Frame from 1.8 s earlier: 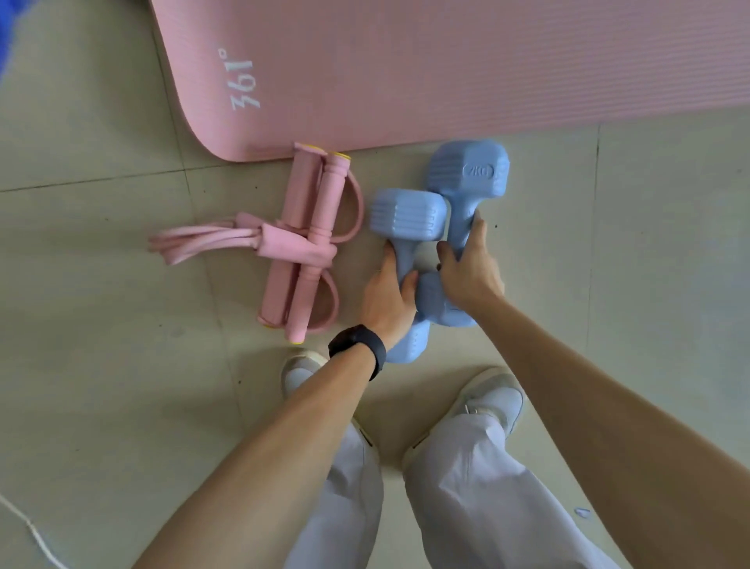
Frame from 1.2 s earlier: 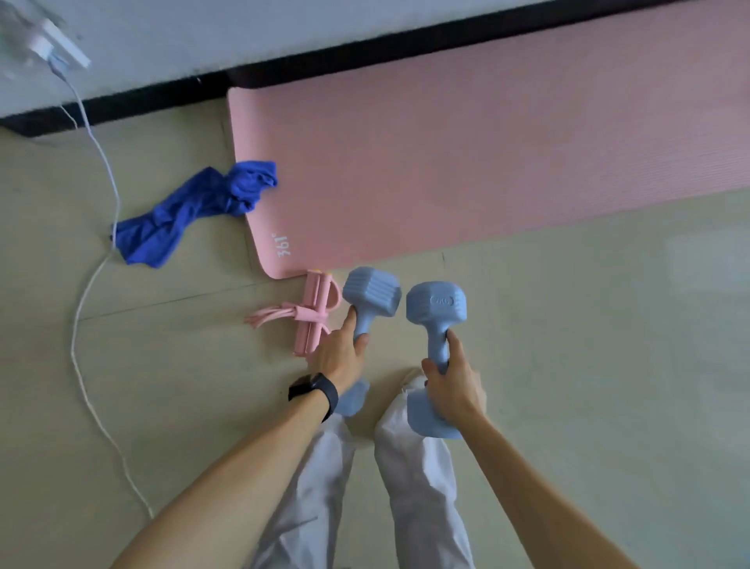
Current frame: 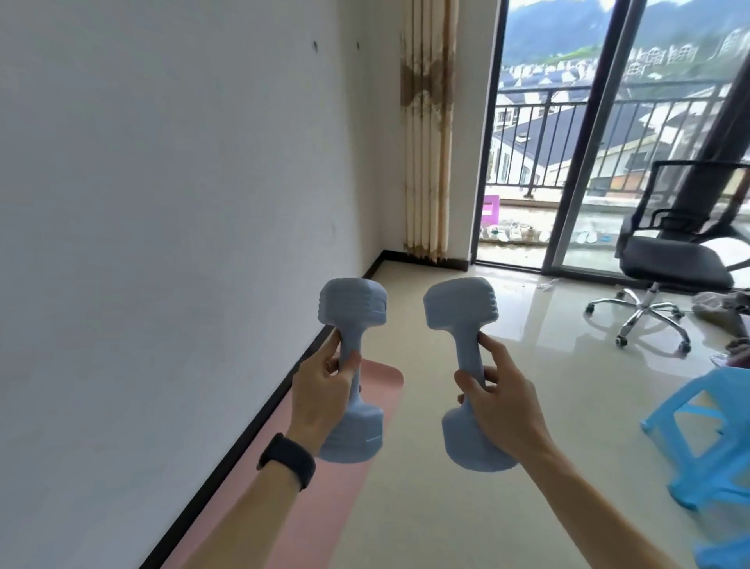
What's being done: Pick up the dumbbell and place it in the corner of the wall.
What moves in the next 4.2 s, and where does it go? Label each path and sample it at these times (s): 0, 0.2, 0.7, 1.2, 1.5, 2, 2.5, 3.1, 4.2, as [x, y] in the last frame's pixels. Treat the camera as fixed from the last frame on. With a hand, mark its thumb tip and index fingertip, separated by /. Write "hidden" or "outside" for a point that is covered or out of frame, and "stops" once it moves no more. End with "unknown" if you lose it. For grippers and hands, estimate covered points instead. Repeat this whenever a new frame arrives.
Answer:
light blue dumbbell: [350, 370] [388, 310] [420, 227] [447, 207] [448, 203] [447, 200] [453, 221] [448, 265] [448, 279]
light blue dumbbell: [470, 372] [490, 317] [489, 228] [495, 207] [489, 200] [480, 192] [473, 216] [465, 260] [462, 273]
left hand: [357, 350]/[367, 346] [392, 294]/[400, 284] [424, 215]/[430, 205] [453, 195]/[454, 185] [453, 190]/[454, 186] [452, 185]/[452, 186] [455, 207]/[455, 209] [451, 252]/[451, 254] [451, 268]/[448, 267]
right hand: [461, 373]/[471, 334] [482, 319]/[491, 288] [483, 228]/[492, 212] [492, 205]/[497, 197] [487, 199]/[489, 193] [478, 189]/[481, 187] [471, 211]/[473, 212] [463, 256]/[467, 256] [460, 271]/[464, 269]

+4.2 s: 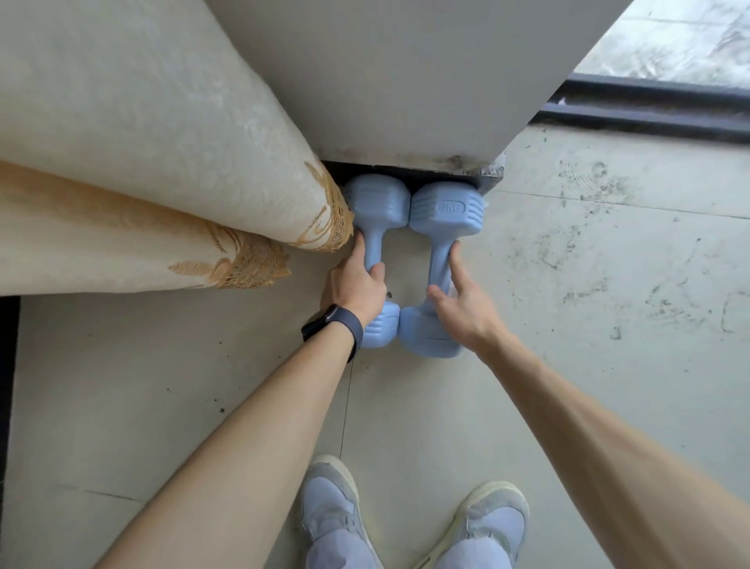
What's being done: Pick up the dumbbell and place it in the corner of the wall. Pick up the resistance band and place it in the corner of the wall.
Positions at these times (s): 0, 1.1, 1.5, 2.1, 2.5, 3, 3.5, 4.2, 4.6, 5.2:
light blue dumbbell: [373, 257] [406, 271] [406, 271] hidden hidden hidden hidden hidden hidden hidden
light blue dumbbell: [439, 267] [471, 303] [471, 303] hidden hidden hidden hidden hidden hidden hidden

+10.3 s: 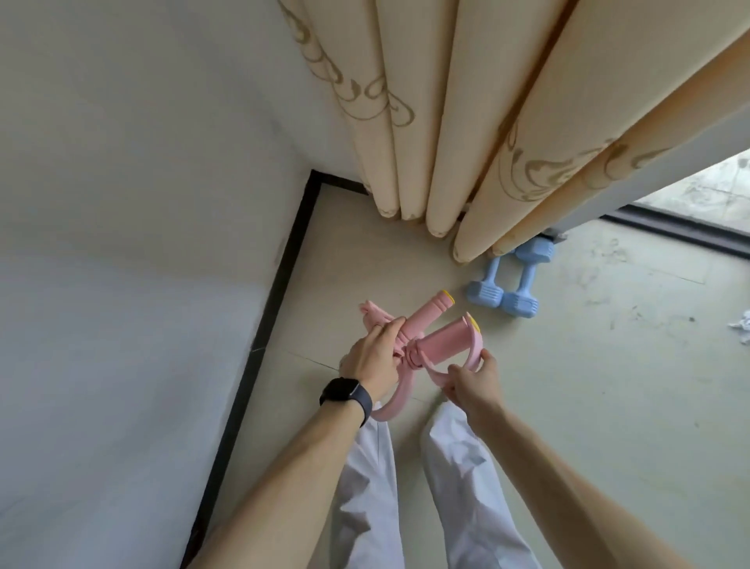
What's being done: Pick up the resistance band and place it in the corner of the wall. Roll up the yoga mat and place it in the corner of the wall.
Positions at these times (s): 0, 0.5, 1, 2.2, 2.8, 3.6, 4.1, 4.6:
pink pedal resistance band: [414, 352] [401, 277] [405, 282] [407, 289] [429, 266] [432, 273] [432, 273] hidden
left hand: [393, 356]/[403, 316] [391, 284]/[417, 268] [392, 306]/[411, 291] [375, 284]/[364, 280] [396, 252]/[389, 249] [336, 261]/[341, 233] outside unknown
right hand: [453, 375]/[467, 353] [425, 311]/[439, 299] [431, 304]/[444, 309] [436, 296]/[435, 300] [454, 276]/[453, 284] [388, 275]/[384, 263] outside/[1, 354] unknown

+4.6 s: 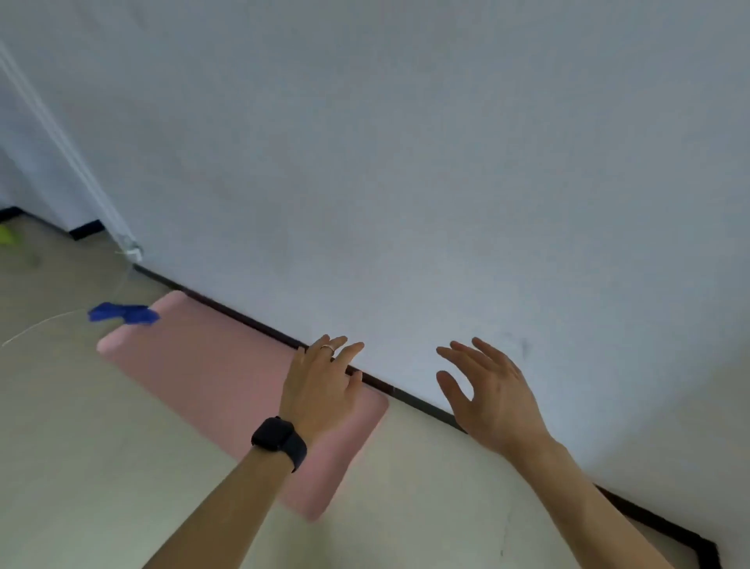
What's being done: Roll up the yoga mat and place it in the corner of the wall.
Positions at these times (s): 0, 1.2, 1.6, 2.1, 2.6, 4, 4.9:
pink yoga mat: [234, 381] [234, 381] [234, 381] [234, 381] [234, 381] [102, 346] [117, 347]
blue towel: [123, 313] [123, 313] [123, 313] [123, 313] [123, 313] [89, 333] [78, 333]
left hand: [354, 371]/[358, 343] outside outside outside outside [78, 347]/[84, 344] [94, 348]/[97, 342]
right hand: [444, 371]/[439, 354] outside outside outside outside [82, 321]/[89, 321] [106, 332]/[114, 330]

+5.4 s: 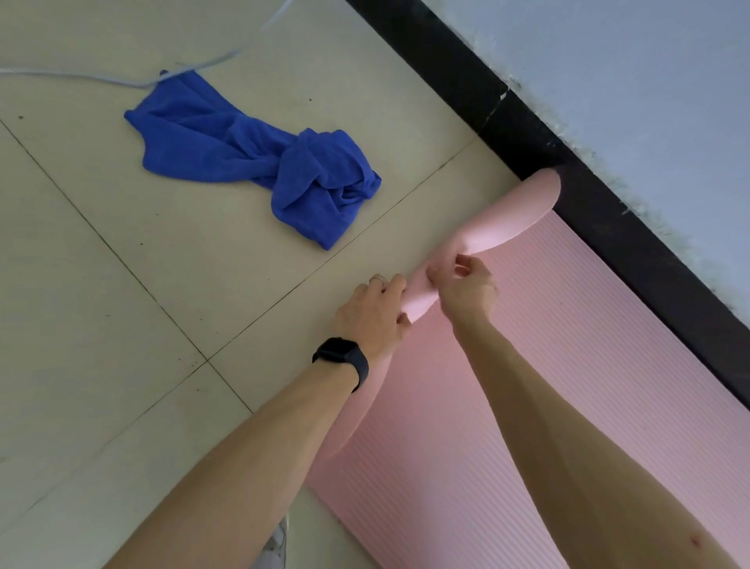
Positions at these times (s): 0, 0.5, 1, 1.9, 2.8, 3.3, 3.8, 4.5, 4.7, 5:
pink yoga mat: [539, 428] [538, 446] [542, 450] [560, 464] [600, 501] [633, 542] outside outside outside outside
left hand: [402, 311]/[398, 290] [439, 342]/[434, 304] [481, 379]/[479, 331] [504, 436]/[518, 382] [574, 503]/[614, 440] [638, 559]/[639, 483] outside/[688, 520] outside outside outside
right hand: [433, 268]/[457, 261] [474, 316]/[483, 288] [497, 311]/[521, 272] [543, 349]/[541, 314] [626, 397]/[625, 361] [649, 420]/[645, 380] [744, 513]/[747, 472] outside outside outside

